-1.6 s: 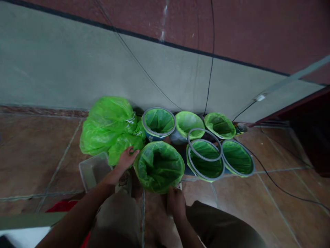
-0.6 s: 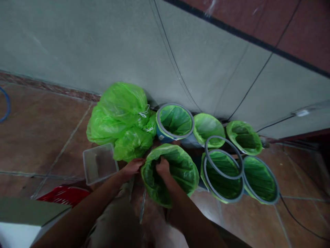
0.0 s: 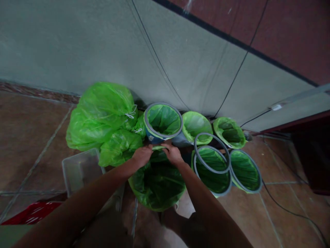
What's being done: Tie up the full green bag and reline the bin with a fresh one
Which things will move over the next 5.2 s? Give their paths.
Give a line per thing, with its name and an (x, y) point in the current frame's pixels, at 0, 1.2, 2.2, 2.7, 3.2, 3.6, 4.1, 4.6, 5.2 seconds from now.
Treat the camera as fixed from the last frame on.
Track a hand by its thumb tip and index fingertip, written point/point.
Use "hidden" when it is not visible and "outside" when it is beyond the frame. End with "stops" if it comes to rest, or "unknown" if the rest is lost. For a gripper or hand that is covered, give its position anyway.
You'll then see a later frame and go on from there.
green bin liner: (157, 179) (150, 179) (151, 178) (153, 179) (153, 174) (152, 177) stops
small round bin: (157, 182) (150, 181) (151, 180) (153, 181) (152, 177) (152, 180) stops
left hand: (153, 152)/(153, 150) (151, 147)/(151, 148) (147, 141)/(146, 148) (147, 150)/(144, 140) (128, 148)/(129, 147) (149, 141)/(148, 148) (146, 154)/(147, 149) (138, 142)/(136, 138) (145, 153)/(146, 149)
right hand: (163, 149)/(161, 145) (165, 152)/(163, 148) (162, 143)/(160, 142) (164, 152)/(165, 145) (176, 160)/(175, 159) (168, 145)/(166, 143) (163, 152)/(162, 150) (178, 164)/(182, 164) (163, 150)/(161, 146)

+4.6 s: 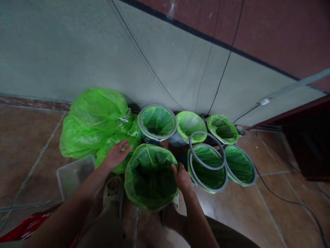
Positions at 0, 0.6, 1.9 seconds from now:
grey plastic bin ring: (207, 151) (207, 151) (153, 169)
left hand: (133, 146)/(131, 142) (141, 156)/(142, 152) (134, 157)/(130, 156)
right hand: (175, 164)/(179, 163) (159, 151)/(157, 148) (174, 177)/(174, 182)

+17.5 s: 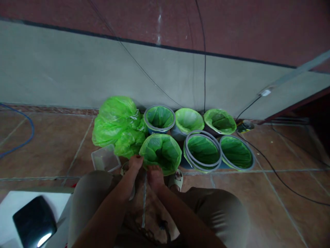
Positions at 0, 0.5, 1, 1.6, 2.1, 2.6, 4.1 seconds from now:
right hand: (149, 172)/(148, 171) (151, 174)/(154, 175) (147, 165)/(149, 159) unknown

